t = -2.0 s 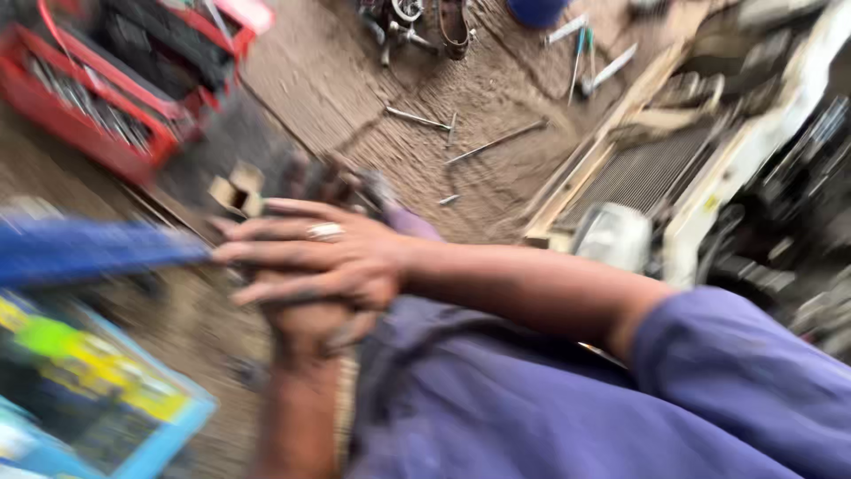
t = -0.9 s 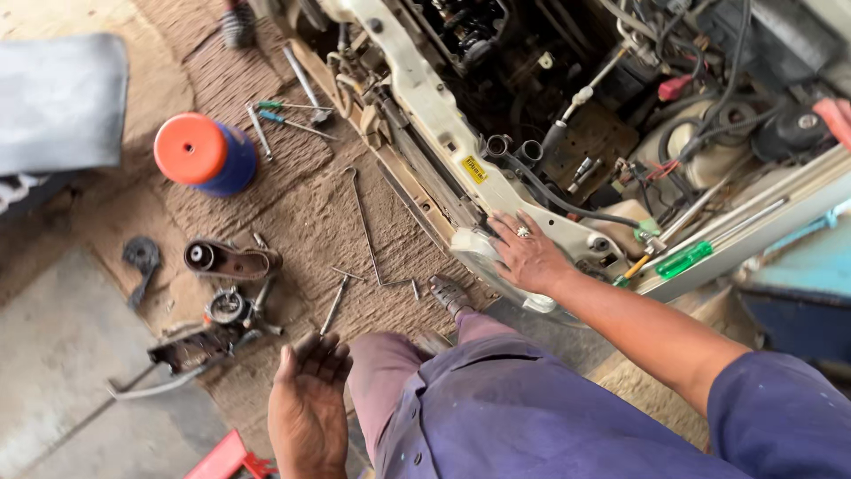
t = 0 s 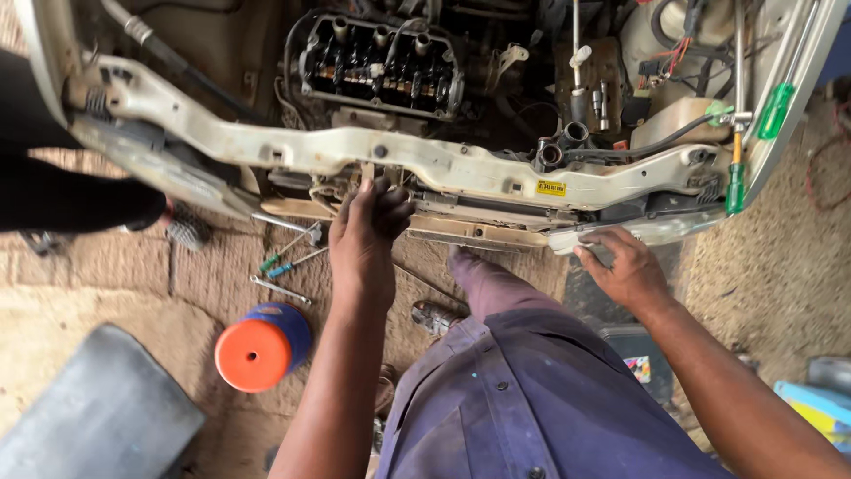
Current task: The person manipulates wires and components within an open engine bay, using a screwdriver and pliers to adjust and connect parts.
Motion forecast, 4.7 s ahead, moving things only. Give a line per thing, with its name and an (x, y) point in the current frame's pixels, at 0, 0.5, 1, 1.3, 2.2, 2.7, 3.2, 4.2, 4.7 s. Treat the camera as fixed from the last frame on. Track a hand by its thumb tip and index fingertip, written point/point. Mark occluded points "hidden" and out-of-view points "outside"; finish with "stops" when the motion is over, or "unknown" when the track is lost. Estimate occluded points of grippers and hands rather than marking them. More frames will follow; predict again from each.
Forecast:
left hand: (363, 191)/(380, 185) (364, 93)/(373, 101) (442, 128)/(436, 113) (443, 126)/(438, 106) (499, 97)/(478, 99) (486, 106)/(477, 122) (481, 98)/(472, 116) (474, 106)/(465, 126) (478, 109)/(467, 131)
right hand: (577, 251)/(583, 239) (499, 122)/(497, 120) (476, 132)/(481, 129) (463, 120)/(476, 120) (463, 120)/(461, 128) (463, 135)/(454, 140) (467, 133)/(464, 141) (466, 144)/(467, 149) (465, 145)/(467, 147)

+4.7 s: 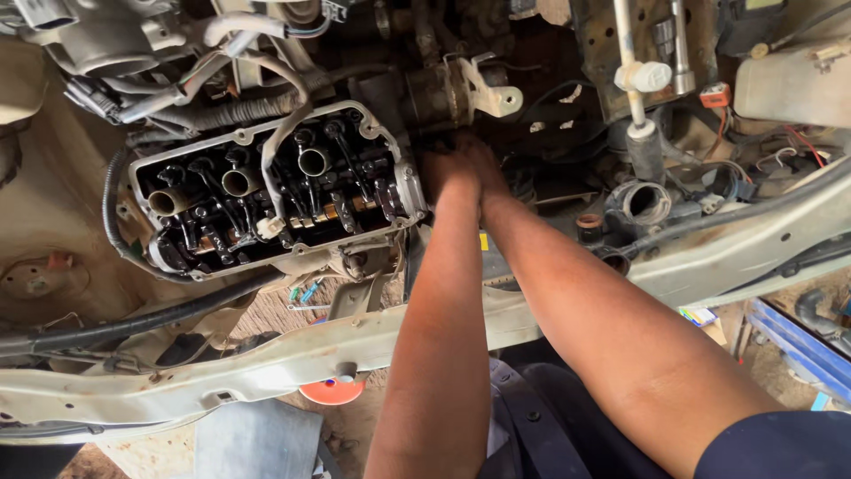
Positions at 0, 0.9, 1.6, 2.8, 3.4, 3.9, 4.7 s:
grey wiring harness: (290, 122) (290, 122) (274, 112) (273, 167) (270, 147) (211, 186) (249, 140)
left hand: (453, 128)/(447, 148) (418, 78)/(407, 57) (374, 28)/(365, 20) (301, 231)/(268, 193) (212, 153)/(195, 143) (201, 267)/(175, 236) (305, 252)/(131, 209)
right hand: (450, 157)/(453, 149) (451, 130)/(446, 124) (442, 131)/(437, 121) (407, 243)/(393, 192) (332, 259)/(299, 256) (293, 352)/(257, 346) (345, 308)/(314, 286)

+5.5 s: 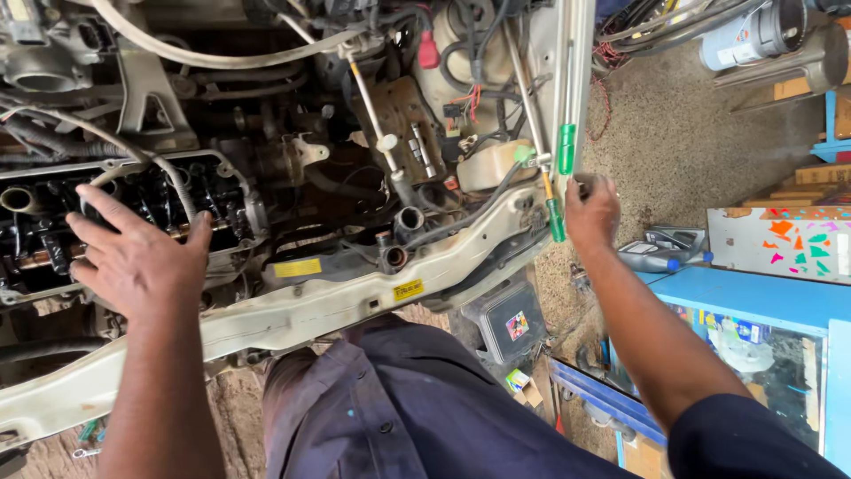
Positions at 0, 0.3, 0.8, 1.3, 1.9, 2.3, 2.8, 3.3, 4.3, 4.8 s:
green-handled screwdriver: (569, 104) (569, 104) (569, 104) (541, 160) (300, 307) (82, 338) (37, 413) (73, 411) (167, 205) (147, 178)
grey wiring harness: (144, 157) (144, 157) (144, 157) (144, 157) (144, 157) (144, 157) (144, 157) (144, 157) (188, 142) (200, 146)
left hand: (210, 225)/(77, 193) (208, 240)/(104, 203) (147, 293)/(104, 282) (272, 249)/(262, 221) (84, 290)/(100, 281) outside outside (26, 400)/(62, 370) (148, 138)/(134, 121) (173, 133)/(128, 100)
right hand: (564, 183)/(574, 180) (556, 157)/(576, 139) (555, 162)/(574, 148) (544, 176)/(538, 180) (321, 326)/(308, 284) (152, 348)/(115, 309) (117, 383)/(97, 369) (140, 417)/(138, 377) (181, 230)/(193, 209) (155, 204)/(170, 182)

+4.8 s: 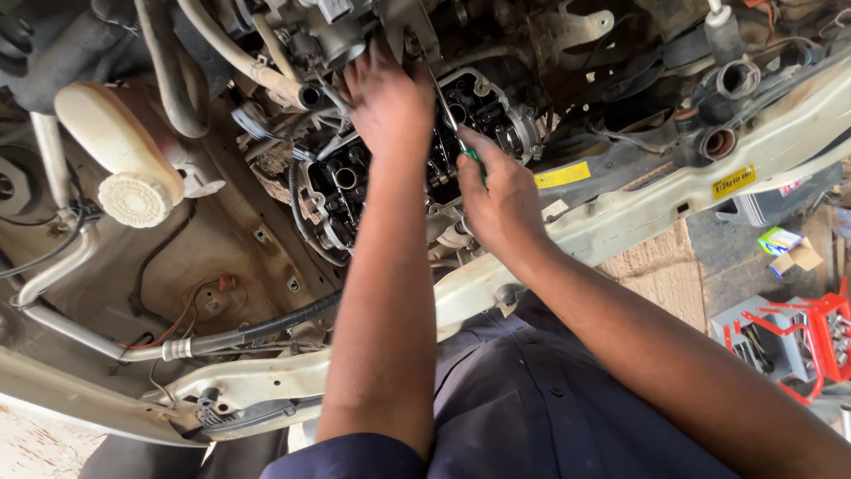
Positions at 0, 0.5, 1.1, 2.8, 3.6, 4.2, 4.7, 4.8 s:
green-handled screwdriver: (457, 133) (445, 111) (446, 108) (465, 131) (422, 137) (425, 110) (427, 120) (422, 115)
grey wiring harness: (445, 64) (445, 64) (447, 62) hidden (478, 50) (465, 52) (473, 63) (467, 57)
left hand: (420, 59)/(370, 35) (415, 44)/(371, 32) (410, 45)/(378, 26) (331, 140)/(322, 120) (428, 41)/(402, 23) (415, 33)/(387, 27) (375, 78)/(387, 41) (389, 82)/(381, 50)
right hand: (461, 156)/(462, 126) (454, 147)/(451, 116) (454, 153)/(455, 121) (458, 138)/(466, 112) (430, 153)/(429, 112) (446, 157)/(440, 110) (449, 168)/(440, 121) (445, 165)/(436, 119)

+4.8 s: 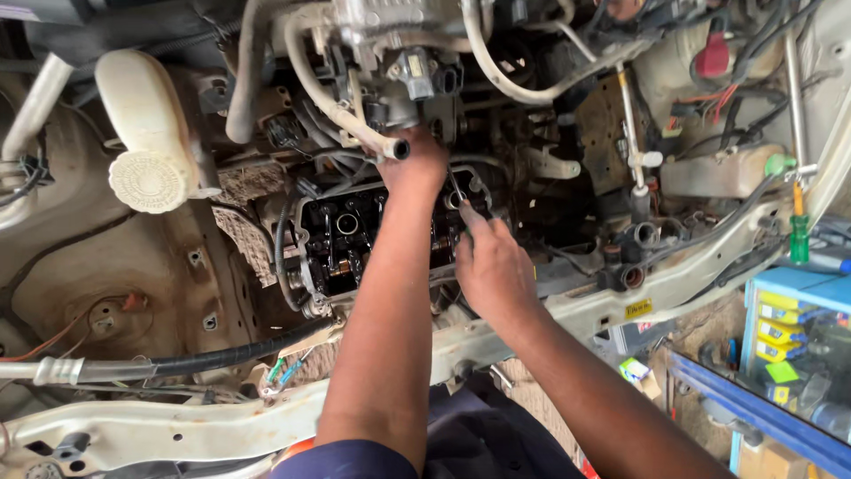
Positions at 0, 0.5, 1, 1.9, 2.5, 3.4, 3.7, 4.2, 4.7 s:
green-handled screwdriver: (460, 194) (460, 193) (466, 198) (463, 194) (474, 209) (459, 244) (425, 219) (421, 225) (429, 228)
grey wiring harness: (463, 160) (456, 156) (453, 155) (456, 156) (450, 157) (418, 172) (418, 166) (402, 157) (404, 143)
left hand: (391, 156)/(394, 129) (433, 143)/(409, 120) (432, 133)/(414, 115) (431, 137)/(408, 106) (399, 138)/(391, 126) (373, 191)/(372, 168) (354, 170)/(358, 147) (366, 159)/(362, 147) (377, 158)/(371, 145)
right hand: (463, 240)/(465, 201) (463, 234)/(464, 200) (473, 238)/(474, 203) (463, 236)/(467, 199) (480, 252)/(480, 214) (470, 285)/(471, 253) (432, 256)/(430, 224) (434, 261)/(431, 230) (437, 257)/(435, 225)

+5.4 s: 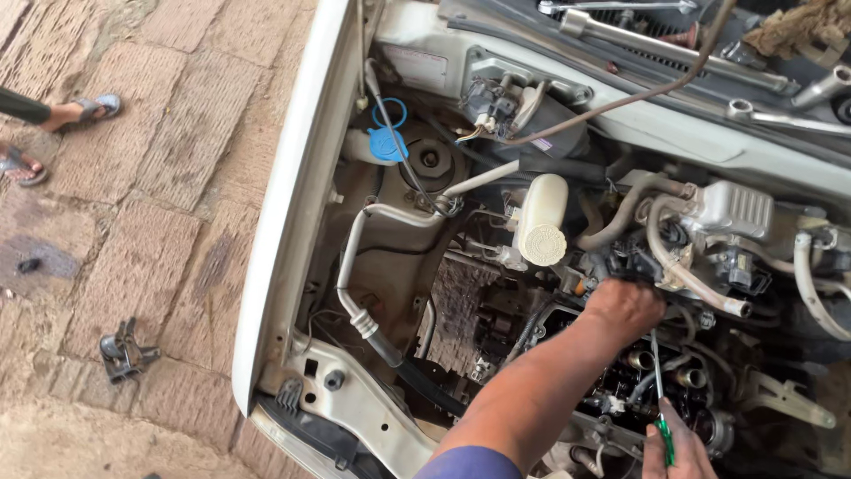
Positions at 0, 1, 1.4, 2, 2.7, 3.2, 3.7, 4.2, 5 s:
green-handled screwdriver: (660, 397) (664, 373) (658, 368) (650, 366) (653, 365) (644, 363) (639, 355) (654, 369) (627, 372)
grey wiring harness: (675, 317) (641, 324) (638, 325) (638, 325) (641, 324) (636, 322) (631, 317) (645, 325) (597, 300)
left hand: (645, 317)/(644, 312) (616, 291)/(612, 275) (615, 293)/(604, 280) (615, 288)/(602, 283) (620, 289)/(609, 281) (621, 288)/(606, 280) (619, 285)/(600, 277) (632, 295)/(626, 284) (586, 280)/(584, 266)
right hand: (655, 429)/(669, 403) (659, 404)/(668, 383) (648, 402)/(659, 380) (642, 399)/(654, 377) (639, 397)/(657, 376) (624, 395)/(645, 374) (617, 392)/(637, 371) (634, 404)/(655, 383) (617, 403)/(633, 382)

